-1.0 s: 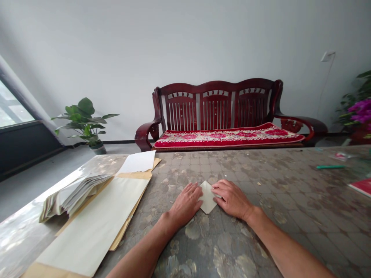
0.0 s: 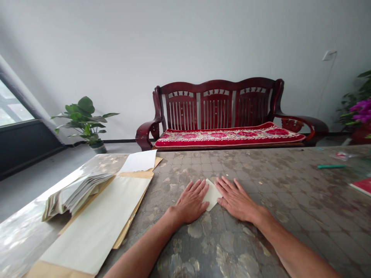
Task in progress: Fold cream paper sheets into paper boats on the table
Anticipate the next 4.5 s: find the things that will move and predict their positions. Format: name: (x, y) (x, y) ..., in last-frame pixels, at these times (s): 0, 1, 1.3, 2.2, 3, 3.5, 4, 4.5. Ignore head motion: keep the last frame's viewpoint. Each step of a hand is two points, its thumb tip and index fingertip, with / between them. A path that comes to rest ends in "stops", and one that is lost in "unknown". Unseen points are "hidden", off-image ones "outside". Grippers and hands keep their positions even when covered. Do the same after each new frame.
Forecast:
left hand: (209, 203)/(210, 186) (189, 194)/(199, 192) (201, 199)/(204, 192) (196, 189)/(197, 190) (197, 187)/(195, 190) (197, 188)/(196, 188) (197, 186)/(195, 190) (196, 184)/(195, 188)
right hand: (219, 198)/(214, 183) (219, 198)/(214, 198) (219, 199)/(213, 194) (219, 188)/(219, 193) (219, 186)/(220, 191) stops

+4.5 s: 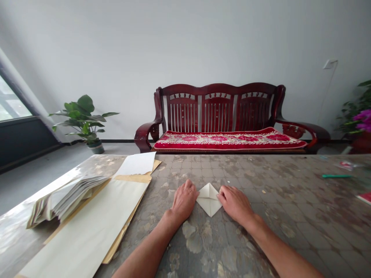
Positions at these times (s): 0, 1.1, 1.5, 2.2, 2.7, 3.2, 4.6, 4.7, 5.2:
folded cream paper: (209, 199) (210, 198) (211, 199) (208, 199) (208, 198) (209, 198) (214, 194) (214, 195) (210, 192)
left hand: (196, 191)/(194, 194) (204, 199)/(205, 200) (207, 207)/(210, 198) (210, 214)/(210, 197) (197, 213)/(199, 197) (203, 192)/(202, 179) (208, 195)/(210, 187) (207, 198)/(210, 197) (204, 197)/(204, 201)
right hand: (220, 193)/(222, 198) (219, 193)/(222, 195) (220, 192)/(222, 195) (210, 204)/(204, 190) (216, 201)/(211, 186) (215, 202)/(212, 187) (225, 192)/(222, 197) (223, 193)/(221, 198) (220, 197)/(220, 201)

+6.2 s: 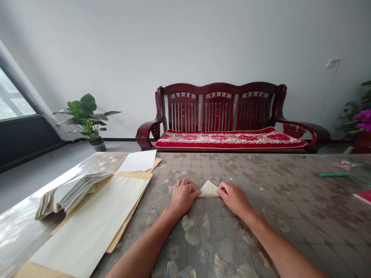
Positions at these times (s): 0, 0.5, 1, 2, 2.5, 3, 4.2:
left hand: (199, 192)/(197, 194) (199, 192)/(196, 195) (196, 193)/(199, 187) (216, 213)/(217, 197) (219, 207)/(217, 189) (211, 197)/(211, 184) (205, 187)/(211, 184)
right hand: (219, 189)/(220, 193) (220, 189)/(221, 193) (222, 190)/(221, 190) (219, 188)/(220, 178) (223, 187)/(221, 177) (229, 188)/(223, 183) (219, 188)/(210, 177)

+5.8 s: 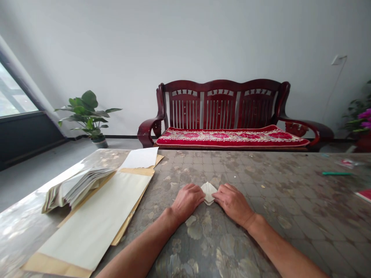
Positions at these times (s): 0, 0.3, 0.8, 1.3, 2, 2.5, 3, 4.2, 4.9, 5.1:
right hand: (215, 198)/(213, 200) (214, 193)/(215, 197) (216, 188)/(216, 193) (216, 188)/(215, 190) (218, 187)/(217, 189) (214, 191)/(216, 184) (222, 187)/(219, 182) (216, 186)/(217, 191) (218, 196)/(217, 198) (217, 193)/(217, 198)

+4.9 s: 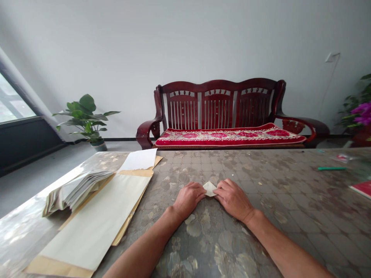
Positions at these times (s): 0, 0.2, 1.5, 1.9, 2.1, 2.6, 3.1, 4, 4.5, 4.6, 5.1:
left hand: (206, 194)/(208, 195) (204, 192)/(205, 195) (201, 187)/(199, 191) (199, 188)/(204, 183) (204, 194)/(216, 190) (208, 204)/(213, 190) (209, 206)/(212, 189) (207, 208)/(211, 193) (202, 208)/(209, 195) (199, 204)/(206, 193) (197, 193)/(200, 187)
right hand: (216, 195)/(215, 197) (215, 192)/(215, 197) (216, 189)/(219, 194) (217, 189)/(220, 191) (217, 187)/(220, 187) (218, 195)/(210, 189) (214, 200)/(209, 187) (224, 197)/(216, 187) (216, 190)/(216, 190) (216, 190)/(217, 191) (216, 190)/(212, 187)

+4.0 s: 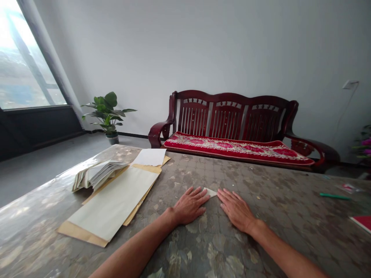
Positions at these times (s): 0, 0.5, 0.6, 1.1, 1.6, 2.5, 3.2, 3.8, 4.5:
folded cream paper: (210, 192) (207, 193) (207, 193) (205, 193) (207, 197) (206, 197) (207, 192) (208, 184) (207, 188)
left hand: (206, 211)/(211, 198) (201, 210)/(209, 200) (199, 206)/(207, 197) (198, 196)/(201, 191) (203, 194)/(204, 194) (202, 195)/(205, 196) (193, 184)/(195, 186) (191, 179)/(193, 181) (191, 180)/(194, 183)
right hand: (223, 204)/(216, 194) (215, 196)/(216, 196) (216, 196)/(216, 197) (216, 196)/(213, 192) (212, 195)/(210, 196) (210, 195)/(207, 197) (219, 188)/(217, 190) (225, 184)/(224, 186) (223, 185)/(222, 188)

